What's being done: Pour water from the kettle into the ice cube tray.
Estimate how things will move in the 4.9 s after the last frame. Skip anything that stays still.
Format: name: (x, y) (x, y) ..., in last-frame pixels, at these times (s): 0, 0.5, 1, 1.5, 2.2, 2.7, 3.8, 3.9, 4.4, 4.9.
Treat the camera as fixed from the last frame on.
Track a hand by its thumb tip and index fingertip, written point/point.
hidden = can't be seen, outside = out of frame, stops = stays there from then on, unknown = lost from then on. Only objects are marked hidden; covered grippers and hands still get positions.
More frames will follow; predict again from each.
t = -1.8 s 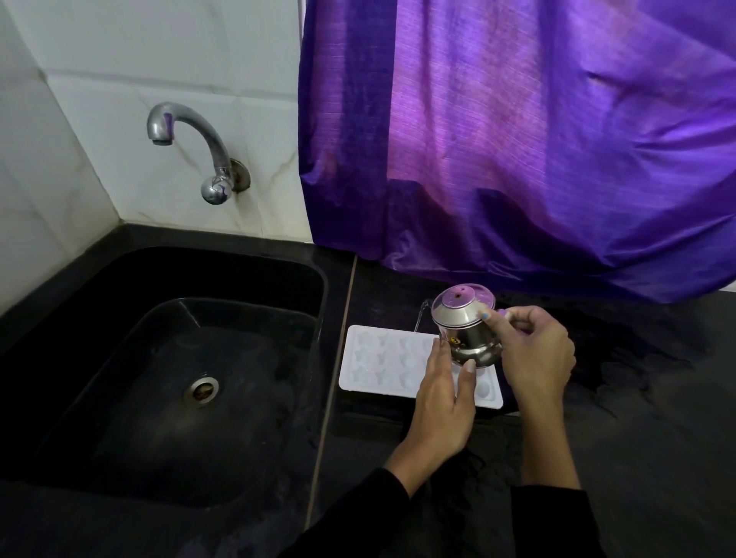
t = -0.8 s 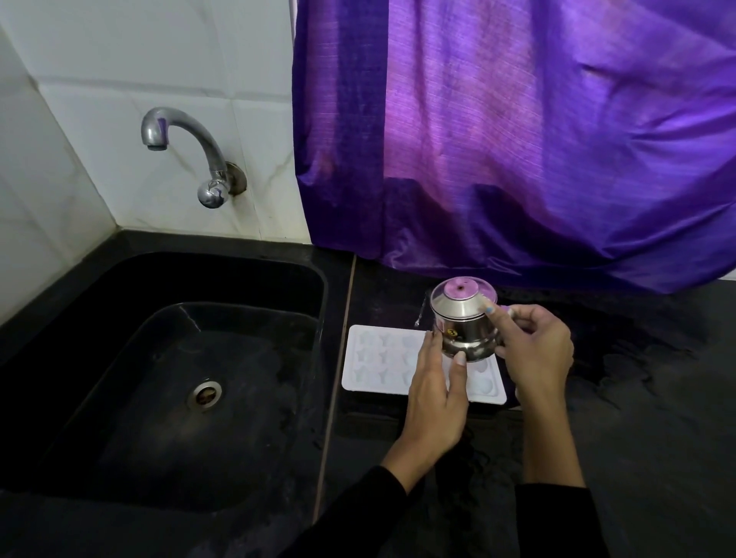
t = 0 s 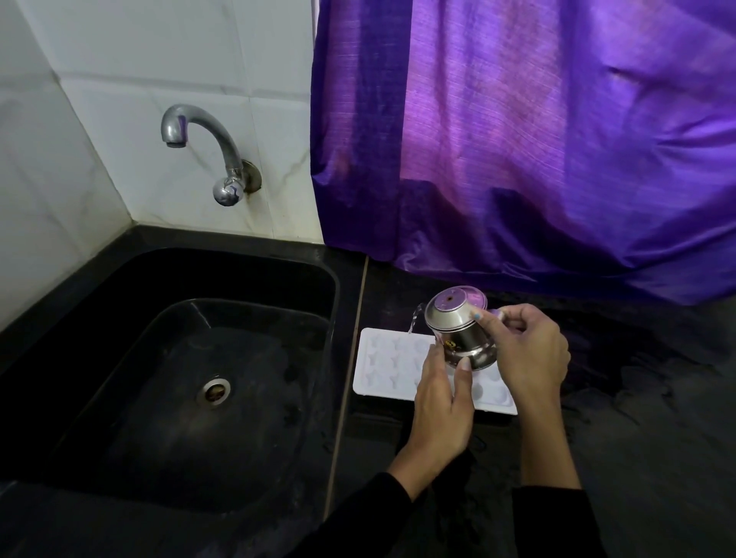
small steel kettle with lid: (461, 327) (462, 328) (446, 323) (429, 324) (471, 326) (558, 364) (563, 367) (560, 364) (539, 364) (541, 365)
left hand: (466, 359)/(457, 331) (466, 359)/(450, 330) (454, 351)/(439, 328) (442, 350)/(425, 329) (468, 356)/(439, 324) (557, 400)/(550, 365) (561, 401)/(548, 368) (557, 399)/(544, 364) (541, 395)/(530, 364) (537, 399)/(538, 371)
right hand: (477, 304)/(491, 317) (476, 306)/(492, 320) (462, 303)/(476, 316) (442, 303)/(458, 314) (491, 314)/(502, 329) (584, 346)/(596, 364) (591, 351)/(600, 372) (588, 348)/(597, 368) (563, 340)/(575, 356) (562, 340)/(577, 355)

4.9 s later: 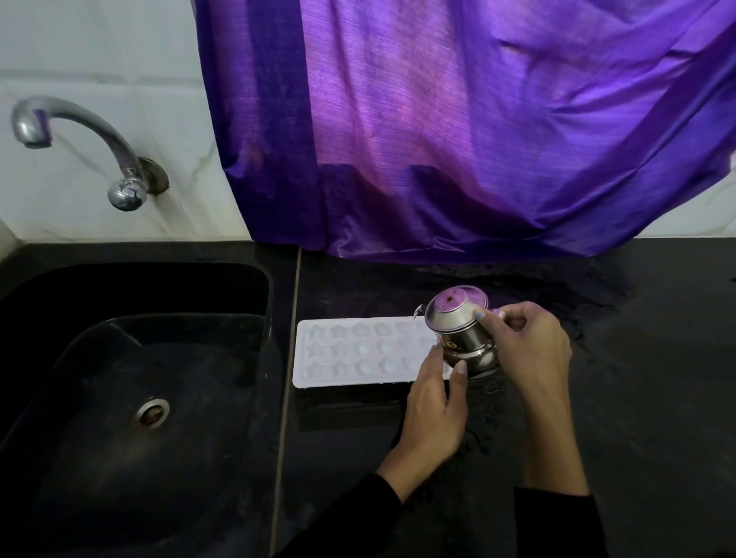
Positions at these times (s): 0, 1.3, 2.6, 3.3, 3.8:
small steel kettle with lid: (462, 329) (441, 327) (412, 324) (411, 319) (387, 326)
left hand: (462, 361)/(462, 335) (439, 362)/(435, 334) (411, 356)/(409, 332) (404, 353)/(391, 324) (389, 356)/(392, 336)
right hand: (477, 303)/(492, 315) (451, 304)/(467, 315) (420, 296)/(437, 306) (421, 293)/(438, 307) (395, 297)/(413, 308)

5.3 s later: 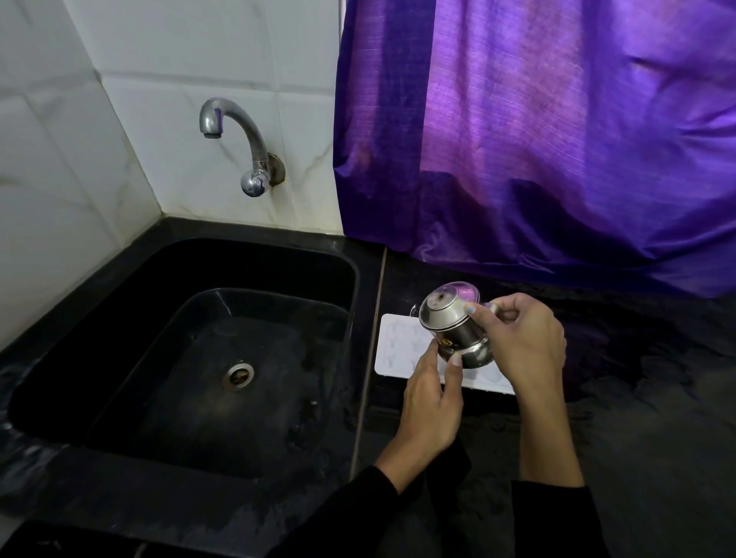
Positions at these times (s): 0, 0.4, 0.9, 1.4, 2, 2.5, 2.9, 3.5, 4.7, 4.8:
small steel kettle with lid: (455, 324) (453, 324) (478, 325) (570, 365) (601, 383) (595, 381) (597, 376) (581, 370) (570, 371) (571, 370)
left hand: (457, 355)/(454, 330) (457, 354)/(455, 332) (469, 356)/(458, 326) (552, 395)/(550, 370) (597, 419)/(590, 388) (592, 415)/(597, 393) (585, 410)/(586, 389) (565, 398)/(567, 371) (560, 398)/(573, 392) (558, 398)/(574, 390)
right hand: (466, 297)/(484, 310) (463, 296)/(481, 310) (494, 312)/(508, 322) (594, 357)/(609, 368) (624, 370)/(638, 380) (619, 366)/(633, 377) (621, 364)/(635, 376) (602, 355)/(618, 367) (589, 355)/(605, 365) (591, 354)/(609, 365)

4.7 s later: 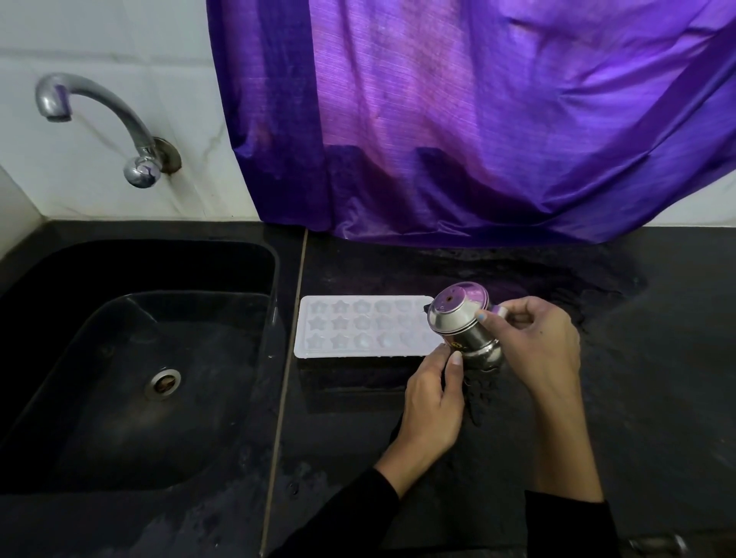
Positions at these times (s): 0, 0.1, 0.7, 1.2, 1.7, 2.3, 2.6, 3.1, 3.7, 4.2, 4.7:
small steel kettle with lid: (465, 326) (465, 324) (449, 317) (439, 318) (440, 320) (440, 318) (429, 315) (414, 316) (411, 316) (404, 305) (383, 306)
left hand: (457, 352)/(471, 344) (456, 352)/(471, 342) (443, 351)/(440, 325) (438, 349)/(450, 333) (438, 351)/(451, 339) (430, 351)/(444, 336) (420, 347)/(429, 330) (410, 347)/(423, 335) (408, 348)/(424, 341) (400, 341)/(395, 318) (387, 340)/(391, 320)
right hand: (478, 308)/(493, 315) (479, 307)/(495, 315) (463, 301)/(477, 309) (450, 302)/(467, 308) (450, 303)/(467, 310) (452, 303)/(467, 309) (442, 298)/(457, 305) (425, 297)/(441, 304) (421, 297)/(435, 302) (413, 289)/(429, 293) (389, 285)/(405, 288)

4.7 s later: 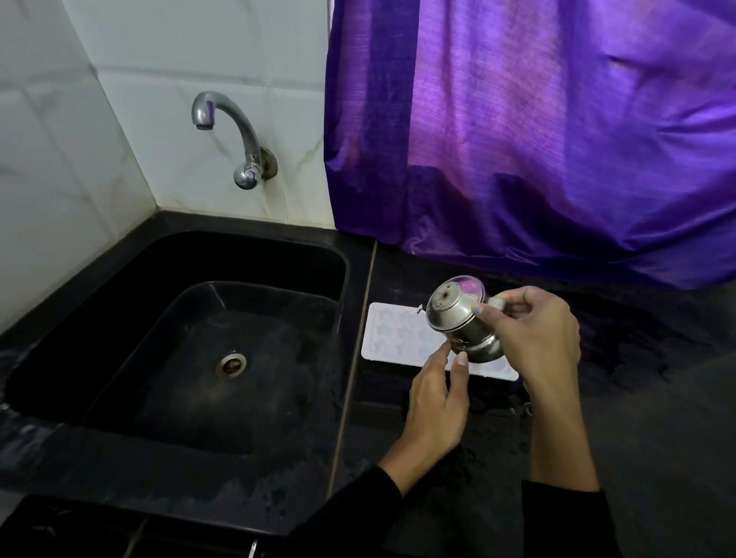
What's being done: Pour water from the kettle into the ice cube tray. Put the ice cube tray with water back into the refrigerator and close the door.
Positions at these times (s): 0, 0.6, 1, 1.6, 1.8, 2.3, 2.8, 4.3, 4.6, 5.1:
small steel kettle with lid: (462, 319) (461, 319) (459, 311) (437, 312) (437, 314) (439, 314) (448, 298) (433, 259) stops
left hand: (464, 352)/(465, 335) (462, 352)/(463, 336) (458, 347)/(449, 325) (445, 347)/(438, 330) (443, 347)/(436, 332) (440, 345)/(438, 330) (410, 302)/(404, 290) (418, 244)/(417, 249) (400, 247)/(399, 255) (370, 320)/(366, 322)
right hand: (473, 299)/(489, 304) (471, 299)/(486, 302) (470, 296)/(485, 300) (444, 294)/(460, 298) (443, 294)/(460, 298) (447, 297)/(462, 300) (474, 290)/(481, 296) (452, 255)/(457, 255) (482, 274)/(489, 273) (515, 335)/(514, 350)

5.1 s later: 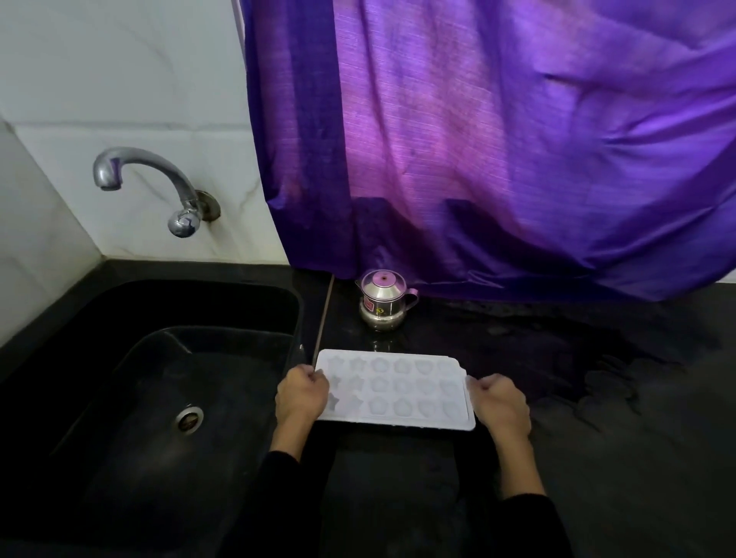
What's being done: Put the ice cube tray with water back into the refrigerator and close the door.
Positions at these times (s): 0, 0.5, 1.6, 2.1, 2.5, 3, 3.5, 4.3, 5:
white ice cube tray: (392, 389) (356, 404) hidden hidden hidden hidden hidden hidden hidden
left hand: (316, 371)/(315, 372) (270, 418)/(282, 410) unknown
right hand: (471, 374)/(473, 390) (422, 383)/(426, 390) outside unknown

